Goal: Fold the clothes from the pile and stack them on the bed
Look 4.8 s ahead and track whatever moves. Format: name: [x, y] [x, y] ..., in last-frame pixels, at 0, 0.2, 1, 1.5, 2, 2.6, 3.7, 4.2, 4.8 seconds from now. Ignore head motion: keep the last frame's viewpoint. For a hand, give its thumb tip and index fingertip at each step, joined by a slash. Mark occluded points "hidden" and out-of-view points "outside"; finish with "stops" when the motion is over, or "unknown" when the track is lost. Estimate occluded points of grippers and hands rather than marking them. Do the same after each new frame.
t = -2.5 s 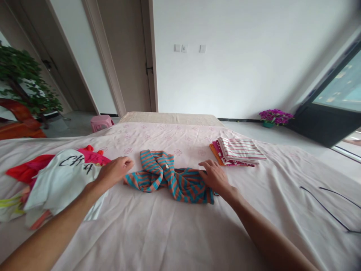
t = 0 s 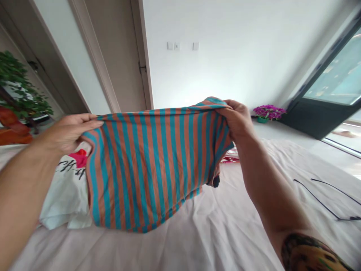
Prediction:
teal and orange striped shirt: [155, 162] [156, 169] [160, 173] [160, 181] [162, 182] [160, 181] [161, 185] [162, 185] [162, 168]
right hand: [215, 105]/[215, 106] [201, 128]/[203, 123] [213, 171]/[208, 165] [208, 164]/[204, 159] [186, 156]/[186, 149] [205, 204]/[202, 203] [217, 224]/[217, 234] [212, 216]/[211, 222] [202, 159]/[201, 161]

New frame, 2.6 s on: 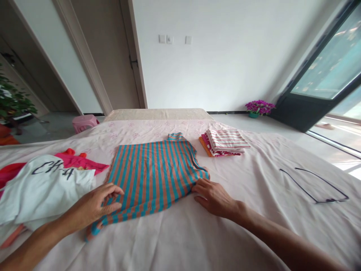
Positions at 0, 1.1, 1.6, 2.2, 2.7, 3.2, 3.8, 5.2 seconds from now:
teal and orange striped shirt: [153, 177] [154, 181] [155, 181] [155, 165] [156, 170] [156, 169] [156, 169] [155, 177]
left hand: [117, 204]/[122, 195] [86, 223]/[102, 215] [94, 216]/[103, 211] [116, 168]/[116, 168] [112, 181]/[116, 173] [142, 182]/[146, 171] [142, 177]/[141, 164] [114, 168]/[118, 164]
right hand: [197, 197]/[194, 196] [208, 215]/[208, 224] [203, 207]/[203, 213] [194, 154]/[194, 156] [206, 172]/[201, 164] [176, 167]/[174, 157] [176, 163]/[176, 152] [193, 152]/[190, 146]

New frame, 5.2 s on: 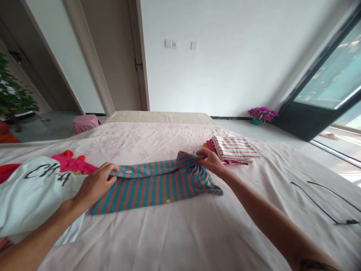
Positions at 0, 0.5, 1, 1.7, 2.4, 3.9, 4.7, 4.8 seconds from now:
left hand: [115, 175]/[119, 169] [109, 179]/[114, 176] [107, 184]/[112, 181] [106, 188]/[111, 189] [132, 182]/[135, 170] [122, 187]/[127, 185] [112, 183]/[109, 178] [112, 182]/[108, 175]
right hand: [200, 160]/[196, 153] [206, 172]/[198, 168] [208, 182]/[199, 181] [190, 175]/[187, 161] [181, 198]/[173, 183] [190, 176]/[189, 165] stops

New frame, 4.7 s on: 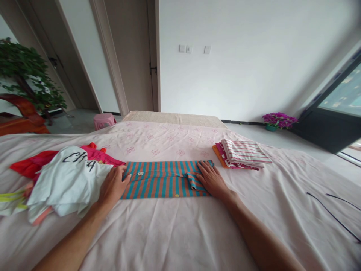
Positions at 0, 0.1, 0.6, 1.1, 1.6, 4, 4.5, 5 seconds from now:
teal and orange striped shirt: [168, 179] [168, 180] [165, 179] [166, 178] [167, 179] [190, 179] [186, 181] [171, 179]
left hand: [128, 174]/[126, 169] [128, 174]/[125, 167] [129, 174]/[122, 180] [130, 175]/[127, 175] [130, 174]/[127, 176] [185, 185]/[184, 170] [176, 164]/[176, 164] [142, 163]/[142, 161]
right hand: [198, 176]/[196, 166] [198, 176]/[197, 166] [198, 175]/[198, 165] [198, 176]/[197, 166] [180, 180]/[179, 167] [194, 171]/[193, 167] [189, 168]/[185, 162] [171, 166]/[167, 155]

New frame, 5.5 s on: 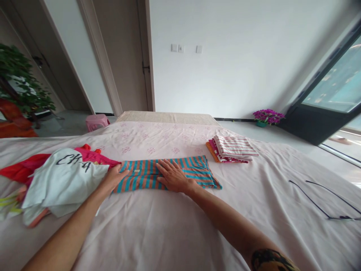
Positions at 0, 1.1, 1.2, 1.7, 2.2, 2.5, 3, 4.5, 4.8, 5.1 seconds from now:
teal and orange striped shirt: [165, 174] [164, 174] [164, 175] [170, 173] [183, 175] [183, 174] [184, 174] [178, 180] [183, 173] [184, 175]
left hand: [133, 170]/[129, 168] [131, 174]/[127, 170] [131, 174]/[128, 169] [147, 157]/[145, 152] [175, 171]/[176, 163] [168, 171]/[171, 163] [170, 177]/[170, 165] [173, 163]/[169, 153] [190, 168]/[186, 160] [175, 168]/[180, 161]
right hand: [158, 179]/[157, 165] [149, 184]/[148, 169] [154, 178]/[154, 163] [160, 167]/[157, 162] [170, 164]/[170, 165] [179, 166]/[175, 161] [174, 178]/[174, 164] [176, 159]/[168, 167] [190, 152]/[176, 164] [186, 166]/[184, 161]

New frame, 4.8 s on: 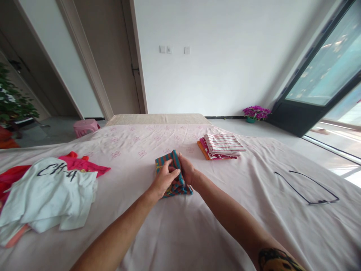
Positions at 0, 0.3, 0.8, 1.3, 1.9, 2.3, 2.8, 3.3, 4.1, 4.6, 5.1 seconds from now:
teal and orange striped shirt: [173, 173] [175, 175] [174, 176] [174, 177] [174, 175] [196, 148] [225, 141] stops
white shirt with black lettering: [51, 192] [51, 192] [51, 192] [51, 192] [51, 192] [51, 192] [51, 192] [51, 192] [51, 192] [42, 191] [64, 164]
left hand: [179, 168]/[175, 160] [165, 169]/[170, 161] [177, 179]/[175, 165] [171, 196]/[174, 180] [165, 192]/[168, 182] [156, 184]/[159, 176] [158, 188]/[165, 184] [158, 188]/[165, 185] [153, 184]/[161, 178] [95, 178]/[92, 174] [109, 151]/[112, 148]
right hand: [179, 152]/[166, 165] [176, 166]/[174, 161] [179, 179]/[179, 165] [188, 171]/[189, 162] [173, 170]/[174, 169] [200, 144]/[197, 139] [228, 148]/[219, 140] [228, 149]/[220, 141] [213, 143]/[209, 136] [183, 170]/[177, 164] [184, 169]/[179, 164]

